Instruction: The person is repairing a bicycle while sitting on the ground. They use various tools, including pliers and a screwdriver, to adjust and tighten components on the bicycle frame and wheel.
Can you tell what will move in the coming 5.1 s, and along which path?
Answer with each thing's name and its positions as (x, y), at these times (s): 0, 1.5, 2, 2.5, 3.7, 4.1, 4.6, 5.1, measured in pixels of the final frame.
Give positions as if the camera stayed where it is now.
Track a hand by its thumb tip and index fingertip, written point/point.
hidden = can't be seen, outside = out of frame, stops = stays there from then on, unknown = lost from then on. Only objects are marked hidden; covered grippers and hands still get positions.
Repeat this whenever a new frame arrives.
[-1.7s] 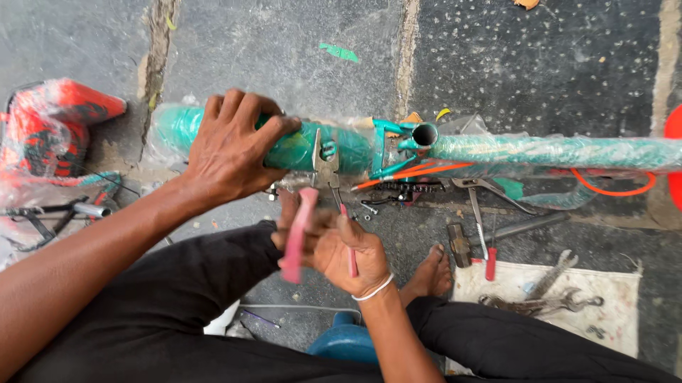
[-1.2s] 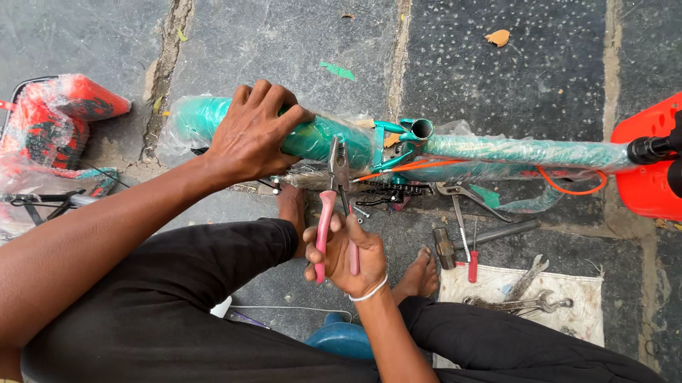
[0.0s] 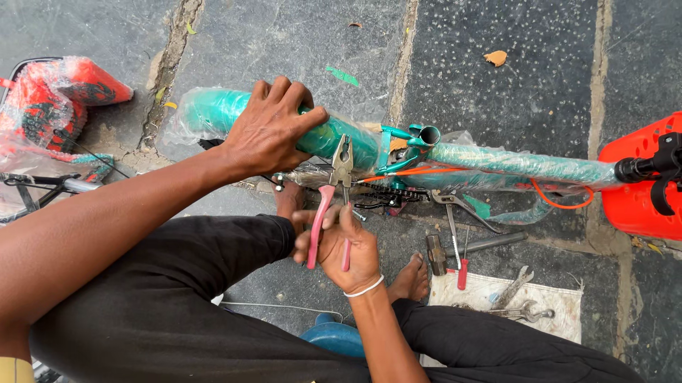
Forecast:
pink-handled pliers: (336, 197) (323, 198) (334, 197) (335, 195) (339, 192) (336, 257) (354, 267) (354, 267)
left hand: (307, 152)/(321, 119) (300, 152)/(317, 120) (298, 153)/(316, 120) (297, 153)/(317, 120) (306, 150)/(323, 116) (320, 168)/(336, 115) (319, 160)/(338, 117) (324, 165)/(346, 124)
right hand: (352, 210)/(332, 228) (340, 213)/(318, 234) (344, 207)/(327, 232) (347, 207)/(330, 232) (352, 203)/(338, 228) (331, 273)/(328, 282) (349, 190)/(379, 144) (330, 210)/(338, 197)

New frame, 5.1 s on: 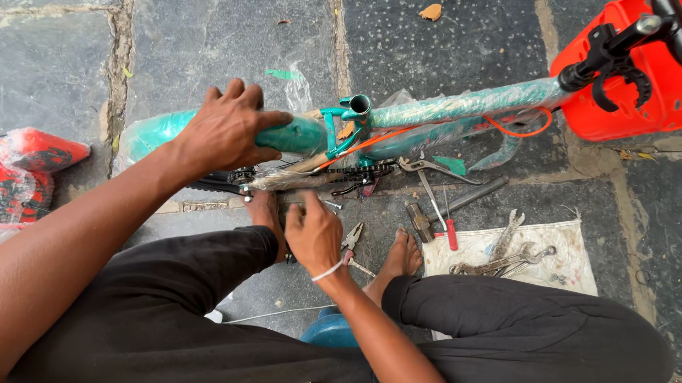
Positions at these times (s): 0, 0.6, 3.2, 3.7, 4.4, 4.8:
teal child's bicycle with red basket: (368, 130) (372, 132) (312, 103) (386, 147) (378, 144) (371, 143)
large double open-ended wrench: (494, 264) (494, 264) (494, 264) (454, 258) (395, 249) (360, 190)
left hand: (277, 162)/(288, 118) (292, 164)/(314, 123) (290, 165)/(292, 106) (287, 175)/(284, 116) (288, 179)/(277, 122) (284, 175)/(276, 125)
right hand: (298, 205)/(303, 191) (399, 139)/(400, 102) (438, 273)/(439, 270) (484, 244)/(480, 243) (402, 297)/(396, 261) (365, 216)/(361, 197)

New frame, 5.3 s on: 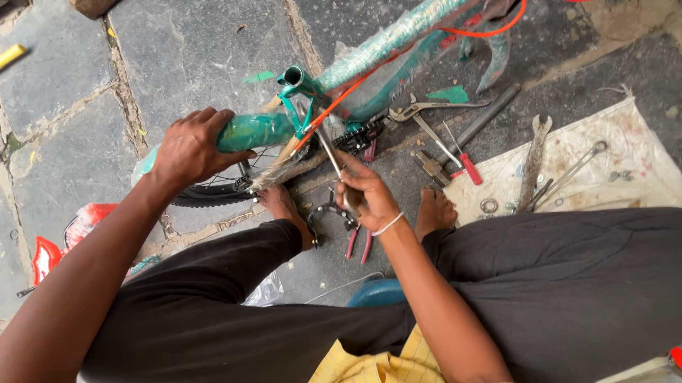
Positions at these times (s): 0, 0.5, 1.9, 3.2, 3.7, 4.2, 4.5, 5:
teal child's bicycle with red basket: (320, 101) (315, 100) (311, 99) (309, 97) (314, 100) (317, 99) (319, 87) (325, 83)
large double open-ended wrench: (330, 152) (326, 157) (327, 153) (319, 156) (329, 153) (343, 160) (450, 175) hidden
left hand: (252, 156)/(230, 118) (250, 157)/(227, 117) (251, 156)/(228, 116) (248, 156)/(226, 117) (251, 155)/(230, 116) (249, 159)/(227, 114) (244, 153)/(223, 102) (258, 144)/(238, 98)
right hand: (341, 177)/(330, 154) (339, 176)/(330, 155) (337, 171)/(330, 150) (336, 173)/(327, 151) (347, 169)/(334, 148) (351, 189)/(346, 186) (477, 188)/(477, 183) (400, 76)/(410, 41)

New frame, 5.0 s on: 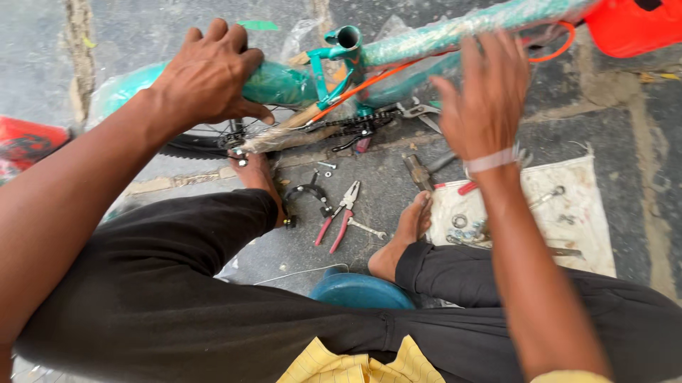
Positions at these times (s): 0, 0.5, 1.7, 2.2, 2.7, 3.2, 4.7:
teal child's bicycle with red basket: (357, 70) (352, 72) (358, 75) (358, 83) (351, 73) (363, 71) (349, 59)
long rusty open-ended wrench: (521, 162) (521, 162) (521, 162) (521, 162) (521, 162) (521, 162) (405, 182)
left hand: (266, 121)/(252, 60) (278, 127)/(264, 71) (292, 126)/(277, 73) (291, 128)/(263, 80) (276, 114)/(263, 88) (281, 121)/(263, 96) (271, 115)/(247, 67)
right hand: (444, 88)/(470, 56) (380, 50)/(400, 43) (377, 34)/(399, 51) (365, 166)/(374, 174) (323, 236)/(333, 229) (394, 223)/(392, 221) (417, 218)/(413, 216)

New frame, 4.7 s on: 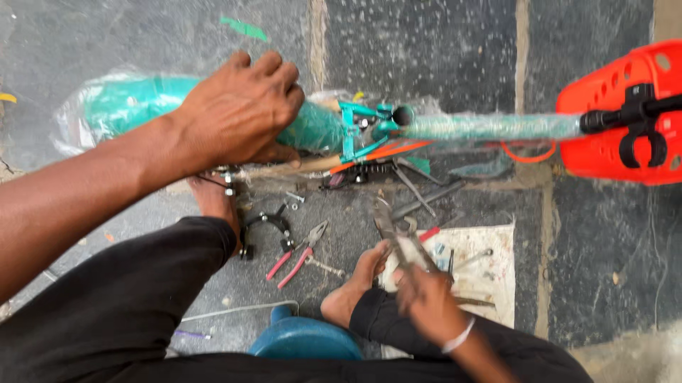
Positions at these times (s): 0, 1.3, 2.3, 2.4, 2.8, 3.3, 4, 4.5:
teal child's bicycle with red basket: (403, 132) (427, 138) (433, 136) (432, 134) (432, 137) (435, 136) (438, 166) (439, 185)
long rusty open-ended wrench: (396, 243) (393, 166) (400, 167) (398, 170) (401, 169) (401, 171) (488, 247) (492, 264)
left hand: (293, 156)/(279, 92) (299, 181)/(291, 116) (304, 179)/(297, 109) (305, 180)/(295, 109) (303, 176)/(298, 106) (305, 177)/(300, 110) (297, 188)/(296, 109) unknown
right hand: (402, 280)/(394, 275) (357, 243)/(360, 211) (355, 232)/(357, 205) (357, 235)/(360, 204) (349, 238)/(357, 210) (344, 238)/(352, 210) (454, 245)/(466, 248) (425, 219)/(426, 214)

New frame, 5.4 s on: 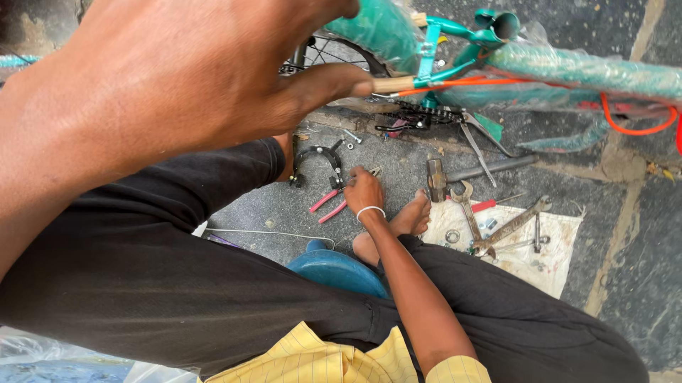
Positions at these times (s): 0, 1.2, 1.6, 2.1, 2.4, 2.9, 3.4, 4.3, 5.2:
black brake caliper: (319, 156) (369, 225) (305, 210) (321, 219) (335, 226) (343, 269) (335, 284) (345, 283) (383, 295)
small silver spanner: (368, 210) (368, 210) (368, 210) (381, 238) (393, 265) (436, 360) outside outside outside
left hand: (348, 90)/(321, 26) (358, 215)/(356, 237) (261, 201)/(285, 222) (308, 227)/(310, 245) (335, 267)/(309, 222) (326, 307)/(347, 273) (343, 318)/(362, 331) (360, 290)/(377, 318) (402, 328)/(397, 331)
right hand: (352, 182)/(351, 173) (394, 234)/(404, 221) (406, 166)/(400, 154) (360, 200)/(359, 186) (367, 192)/(371, 182) (441, 333)/(428, 299) outside/(398, 367) (418, 348)/(411, 347) outside/(463, 375)

